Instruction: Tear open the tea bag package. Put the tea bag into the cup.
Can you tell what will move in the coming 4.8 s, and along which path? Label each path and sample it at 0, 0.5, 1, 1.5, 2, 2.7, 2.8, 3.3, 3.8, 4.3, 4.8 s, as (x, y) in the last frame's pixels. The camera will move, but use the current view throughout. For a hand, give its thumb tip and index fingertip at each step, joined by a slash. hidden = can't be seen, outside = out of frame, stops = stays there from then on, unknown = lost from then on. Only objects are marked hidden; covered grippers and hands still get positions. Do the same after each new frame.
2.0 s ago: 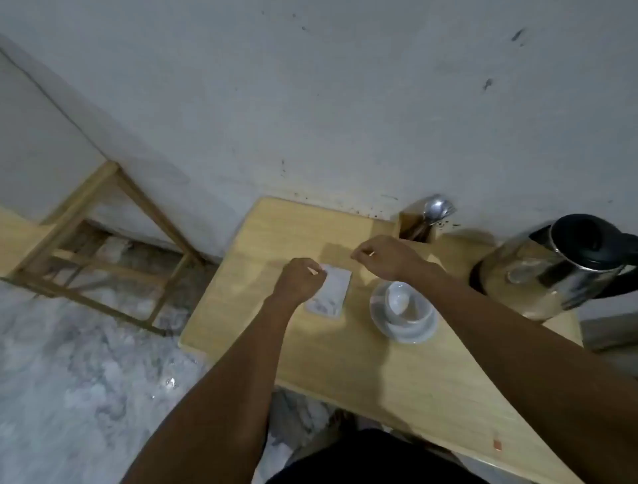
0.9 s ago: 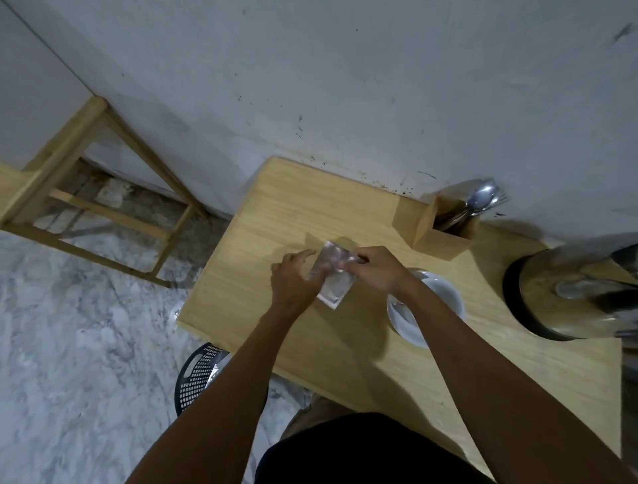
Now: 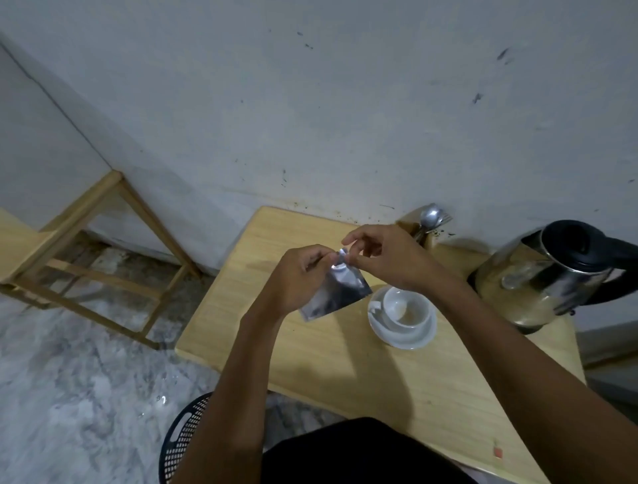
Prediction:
silver foil tea packet: (335, 289) (335, 286) (326, 266) (321, 267) (312, 252) (292, 277) (292, 285) (305, 290) (383, 298) (424, 312) (427, 305)
narrow foil strip: hidden hidden hidden hidden (332, 237) (326, 306) (320, 308) (329, 306) stops
left hand: (333, 254)/(342, 262) (332, 247)/(340, 254) (322, 230)/(333, 237) (325, 237)/(331, 243) (306, 226)/(307, 234) (278, 249)/(280, 257) (277, 257)/(280, 265) (293, 262)/(294, 270) (377, 284)/(369, 296) (423, 306)/(412, 317) (382, 316)/(379, 298)
right hand: (344, 255)/(342, 249) (340, 248)/(344, 252) (339, 240)/(339, 242) (342, 232)/(342, 233) (350, 238)/(350, 238) (338, 286)/(333, 285) (333, 289)/(328, 290) (331, 286)/(324, 286) (408, 306)/(415, 291) (442, 345)/(439, 332) (449, 316)/(442, 320)

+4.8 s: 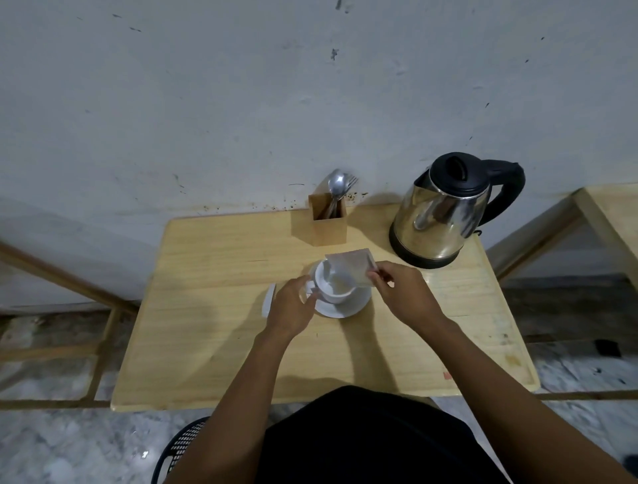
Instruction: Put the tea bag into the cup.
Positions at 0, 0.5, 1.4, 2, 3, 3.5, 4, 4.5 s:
silver foil tea packet: (351, 269) (341, 264) (337, 264) (337, 262) (329, 262) (334, 260) stops
left hand: (316, 293)/(310, 277) (309, 288)/(314, 279) (316, 267)/(320, 268) (318, 267)/(319, 266) (324, 265)/(322, 254) (334, 266)/(330, 263) (332, 258)/(333, 255) (331, 259)/(331, 257)
right hand: (372, 273)/(369, 279) (359, 260)/(356, 250) (356, 253)/(355, 250) (356, 248)/(354, 245) (349, 255)/(348, 256) (351, 252)/(351, 253) (356, 256)/(355, 255) (358, 259)/(354, 259)

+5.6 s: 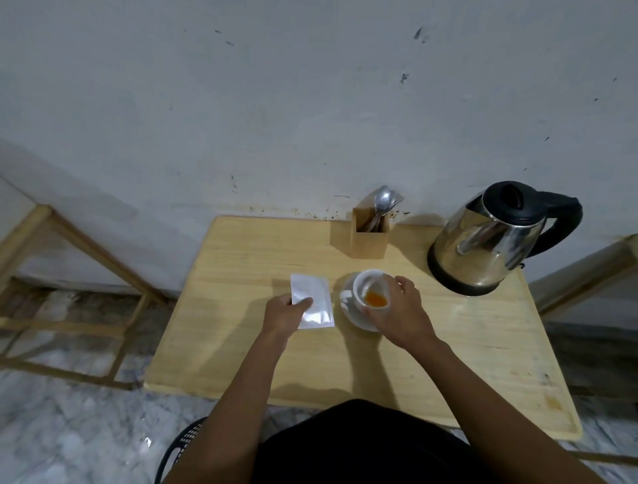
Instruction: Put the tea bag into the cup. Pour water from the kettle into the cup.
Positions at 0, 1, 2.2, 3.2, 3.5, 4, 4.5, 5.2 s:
steel electric kettle with black handle: (491, 237) (491, 237) (486, 239) (485, 234) (480, 250) (474, 269) (476, 267) (489, 272)
left hand: (312, 300)/(310, 301) (341, 294)/(338, 290) (355, 287)/(352, 295) (361, 286)/(356, 289) (355, 289)/(357, 290) stops
right hand: (356, 305)/(379, 276) (395, 289)/(405, 275) (547, 192)/(548, 223) (541, 189)/(565, 214) (511, 205)/(554, 221) (459, 224)/(519, 225) (451, 223)/(515, 218) (463, 225)/(532, 221)

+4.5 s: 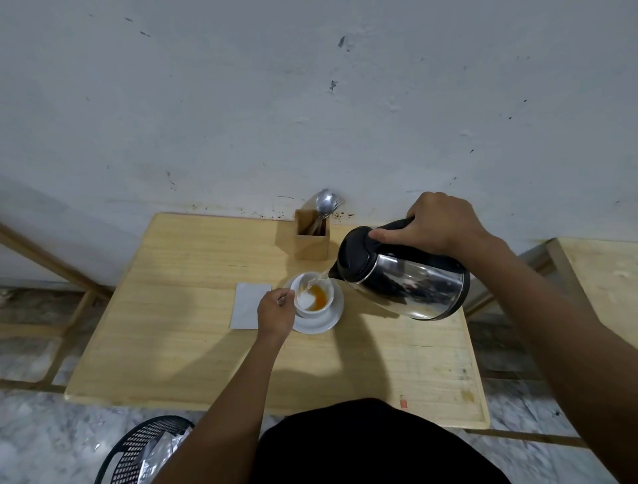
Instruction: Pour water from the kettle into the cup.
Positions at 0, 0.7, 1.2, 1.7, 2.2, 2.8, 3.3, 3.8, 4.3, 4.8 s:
steel electric kettle with black handle: (399, 274) (409, 281) (416, 283) (414, 282) (411, 279) (412, 267) (419, 237) (417, 244) (419, 243) (423, 242)
right hand: (370, 235)/(428, 232) (380, 237)/(441, 236) (387, 239)/(447, 240) (386, 237)/(446, 238) (384, 235)/(446, 234) (435, 215)/(475, 239) (469, 194)/(489, 227) (470, 206)/(487, 235) (477, 198)/(484, 231) (452, 209)/(455, 204)

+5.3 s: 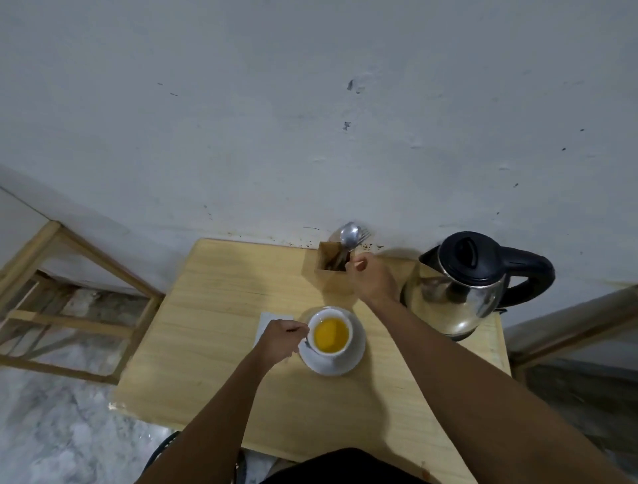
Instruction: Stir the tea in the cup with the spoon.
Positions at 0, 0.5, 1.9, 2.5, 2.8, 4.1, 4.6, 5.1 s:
metal spoon: hidden (347, 245) (359, 322) (344, 346) (338, 349) (325, 336) stops
right hand: (347, 262)/(351, 265) (339, 252)/(347, 252) (360, 328)/(348, 327) (355, 357)/(360, 351) (354, 347)/(350, 341) (332, 330)/(337, 320) stops

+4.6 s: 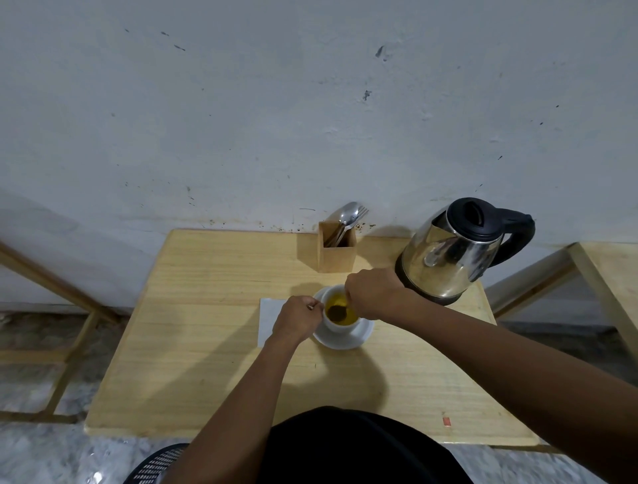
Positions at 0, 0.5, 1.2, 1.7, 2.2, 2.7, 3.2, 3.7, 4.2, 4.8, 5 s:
metal spoon: (345, 308) (345, 308) (356, 302) (376, 310) (379, 305) (378, 306) (402, 314) (390, 313) (387, 309) stops
right hand: (352, 299)/(354, 290) (350, 297)/(354, 288) (373, 295)/(367, 294) (392, 325)/(387, 314) (396, 328)/(391, 317) (392, 325)/(386, 320) (416, 334)/(403, 336) (401, 330)/(395, 333) (395, 326)/(394, 327) stops

